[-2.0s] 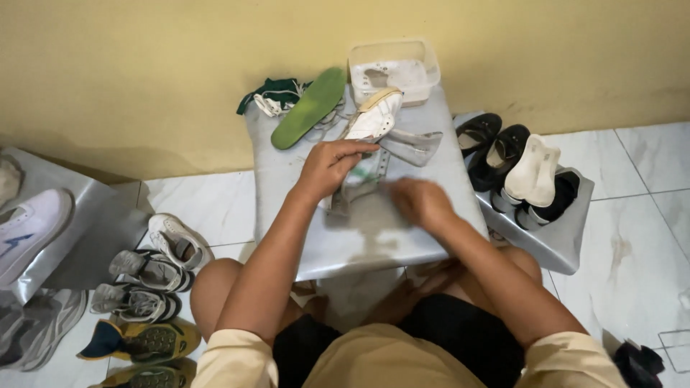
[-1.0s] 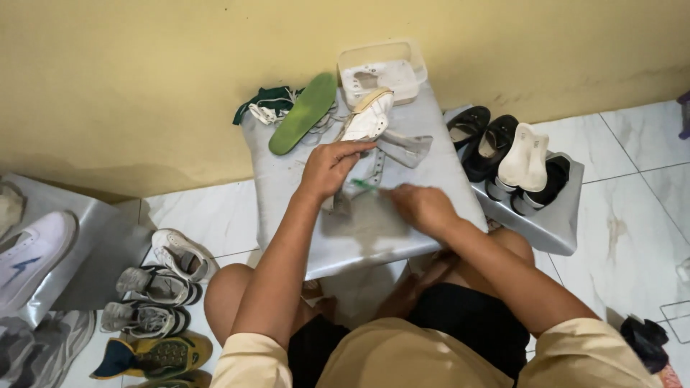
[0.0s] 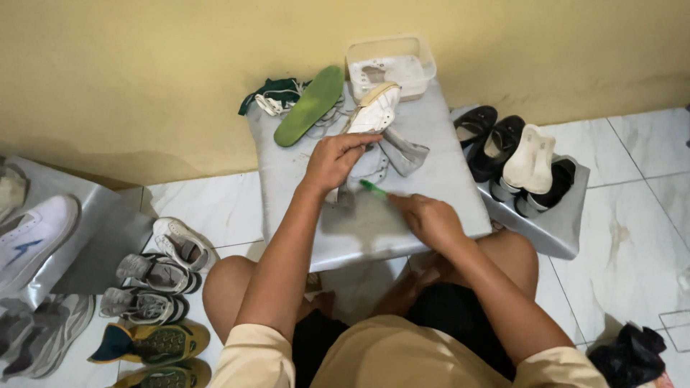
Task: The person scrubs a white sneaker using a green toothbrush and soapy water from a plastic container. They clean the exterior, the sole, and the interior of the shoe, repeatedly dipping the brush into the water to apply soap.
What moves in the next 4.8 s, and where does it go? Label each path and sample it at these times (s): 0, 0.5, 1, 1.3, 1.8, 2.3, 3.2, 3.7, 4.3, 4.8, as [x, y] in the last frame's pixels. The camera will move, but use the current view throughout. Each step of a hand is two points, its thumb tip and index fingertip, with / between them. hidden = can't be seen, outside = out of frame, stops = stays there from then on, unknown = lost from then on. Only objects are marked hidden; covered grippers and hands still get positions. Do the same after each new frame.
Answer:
white high-top sneaker: [369, 142] [369, 142] [368, 142] [368, 141] [368, 136] [364, 129] [363, 126] [364, 130] [366, 133] [367, 137]
green toothbrush: [384, 193] [397, 173] [387, 183] [398, 167] [380, 172] [370, 172] [380, 164] [397, 160] [397, 169] [394, 174]
left hand: [356, 148]/[378, 137] [355, 146]/[379, 135] [357, 147]/[380, 136] [358, 146]/[380, 136] [359, 142]/[380, 131] [356, 139]/[372, 123] [356, 137]/[372, 120] [357, 140]/[374, 126] [360, 145]/[380, 131] [361, 147]/[382, 135]
right hand: [406, 210]/[389, 200] [415, 194]/[403, 184] [400, 204]/[396, 197] [416, 186]/[404, 178] [398, 197]/[392, 186] [390, 187]/[375, 179] [399, 183]/[387, 176] [416, 186]/[407, 176] stops

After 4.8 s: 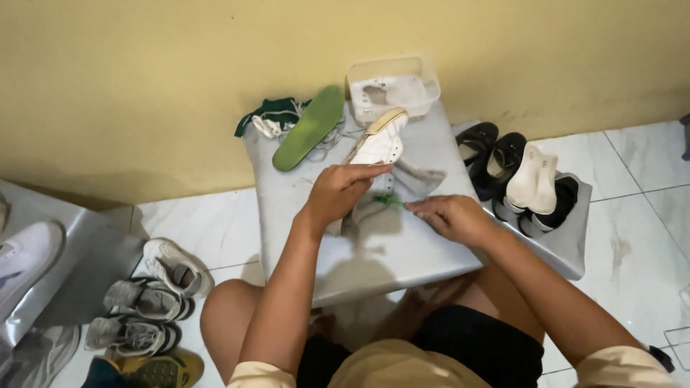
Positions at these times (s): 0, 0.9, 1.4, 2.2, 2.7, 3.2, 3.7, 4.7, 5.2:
white high-top sneaker: [372, 170] [361, 166] [374, 174] [377, 177] [375, 177] [376, 173] [375, 174] [364, 180] [360, 177]
green toothbrush: [399, 204] [419, 186] [430, 76] [425, 96] [433, 100] [448, 97] [472, 108] [403, 195] [405, 181]
left hand: [366, 181]/[388, 169] [409, 155]/[416, 143] [417, 145]/[413, 140] [416, 148]/[413, 144] [414, 145]/[411, 139] [408, 141]/[404, 136] [408, 139]/[406, 134] [404, 150]/[396, 164] [398, 144]/[395, 154]
right hand: [419, 214]/[408, 209] [440, 202]/[426, 196] [446, 81]/[441, 77] [440, 92]/[437, 93] [444, 102]/[440, 100] [464, 106]/[457, 101] [487, 129]/[480, 118] [419, 200]/[412, 198] [421, 188]/[415, 185]

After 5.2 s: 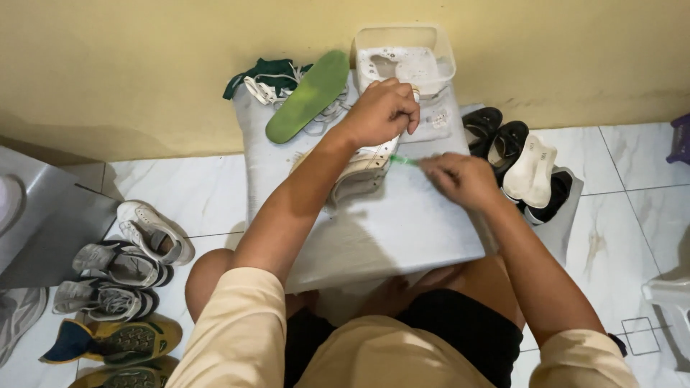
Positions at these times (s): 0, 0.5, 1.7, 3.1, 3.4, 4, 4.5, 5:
white high-top sneaker: [364, 154] [366, 152] [363, 149] [363, 135] [325, 95] [367, 118] [385, 113] [391, 119]
green toothbrush: [412, 162] [419, 150] [414, 156] [398, 171] [372, 164] [373, 173] [376, 174] [372, 156]
left hand: [410, 121]/[406, 131] [410, 120]/[407, 132] [409, 119]/[407, 129] [374, 67]/[374, 45] [277, 86]/[251, 58] [358, 136]/[355, 112] [377, 111]/[382, 86] [375, 116]/[362, 104]
right hand: [429, 171]/[422, 167] [433, 157]/[425, 155] [427, 164]/[420, 161] [422, 192]/[411, 180] [394, 187]/[381, 170] [394, 186]/[381, 176] [392, 191]/[378, 175] [396, 178]/[373, 159]

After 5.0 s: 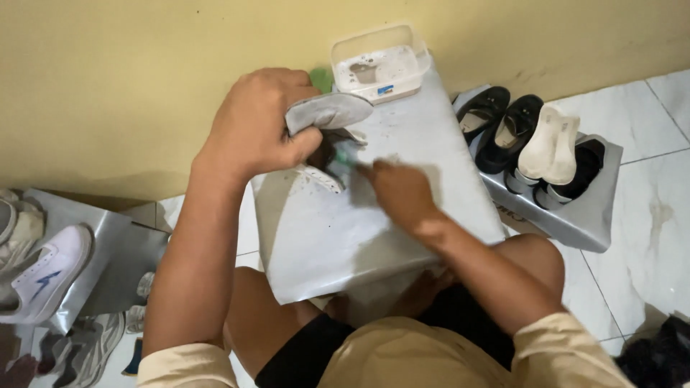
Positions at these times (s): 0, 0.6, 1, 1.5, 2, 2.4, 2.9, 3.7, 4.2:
white high-top sneaker: [327, 135] [328, 126] [326, 128] [324, 126] [325, 126] [318, 130] [310, 124] [320, 117] [323, 117]
green toothbrush: [354, 164] [359, 175] [362, 183] [375, 169] [367, 196] [375, 188] [374, 67] [410, 72] [407, 83]
left hand: [309, 135]/[297, 127] [311, 126]/[297, 117] [309, 125]/[292, 118] [305, 120]/[291, 113] [309, 122]/[298, 113] [299, 128]/[286, 121] [304, 118]/[284, 109] [311, 106]/[295, 96] [319, 107]/[300, 100]
right hand: [380, 181]/[355, 166] [389, 198]/[367, 178] [392, 200]/[364, 182] [397, 184]/[385, 172] [391, 210]/[378, 200] [404, 203]/[387, 193] [383, 62]/[380, 62] [431, 79]/[420, 73] [424, 101]/[412, 88]

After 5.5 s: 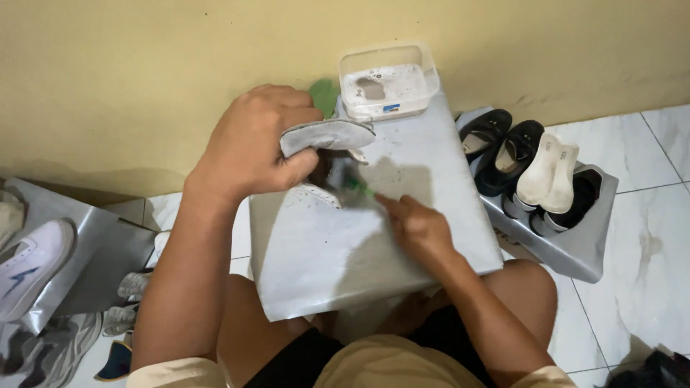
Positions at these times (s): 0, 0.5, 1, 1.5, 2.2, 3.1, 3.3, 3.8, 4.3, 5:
white high-top sneaker: [326, 156] [318, 161] [322, 161] [314, 151] [317, 146] [318, 143] [318, 142] [318, 142] [319, 146] [324, 152]
green toothbrush: [370, 192] [363, 207] [384, 203] [382, 197] [375, 208] [387, 197] [390, 197] [388, 202] [384, 199] [364, 200]
left hand: [315, 154]/[303, 148] [299, 157]/[296, 150] [301, 157]/[298, 149] [276, 147]/[268, 140] [280, 141]/[279, 137] [283, 139]/[281, 132] [282, 139]/[282, 132] [283, 139]/[278, 133] [291, 142]/[284, 136] [301, 148]/[297, 139]
right hand: [398, 215]/[380, 201] [390, 231]/[372, 218] [406, 219]/[392, 208] [405, 215]/[392, 201] [398, 222]/[385, 212] [408, 215]/[396, 203] [412, 214]/[399, 202] [408, 217]/[398, 207] [405, 215]/[394, 206] [385, 221]/[373, 206]

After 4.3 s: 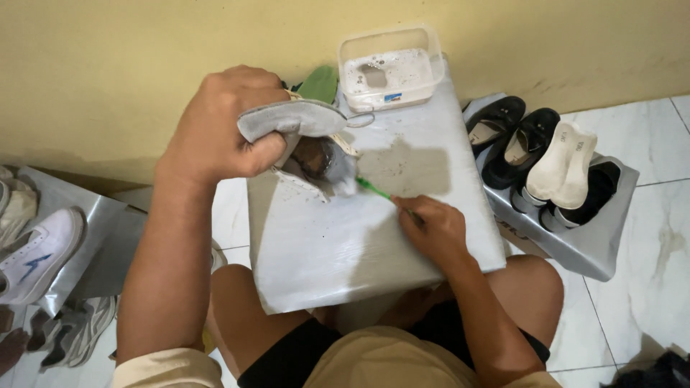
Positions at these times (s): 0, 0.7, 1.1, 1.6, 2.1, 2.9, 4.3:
white high-top sneaker: [306, 143] [312, 150] [311, 152] [312, 152] [317, 149] [322, 146] [327, 144]
green toothbrush: [384, 194] [362, 194] [366, 192] [356, 185] [355, 184] [359, 191] [369, 186]
left hand: [276, 140]/[269, 132] [287, 146]/[283, 136] [287, 149]/[287, 137] [292, 149]/[293, 137] [300, 147]/[289, 136] [305, 143]/[292, 133] [309, 141]/[301, 130]
right hand: [404, 211]/[394, 201] [383, 217]/[371, 202] [387, 214]/[377, 199] [378, 205]/[363, 191] [379, 203]/[359, 183] [392, 215]/[366, 192] [408, 206]/[371, 187]

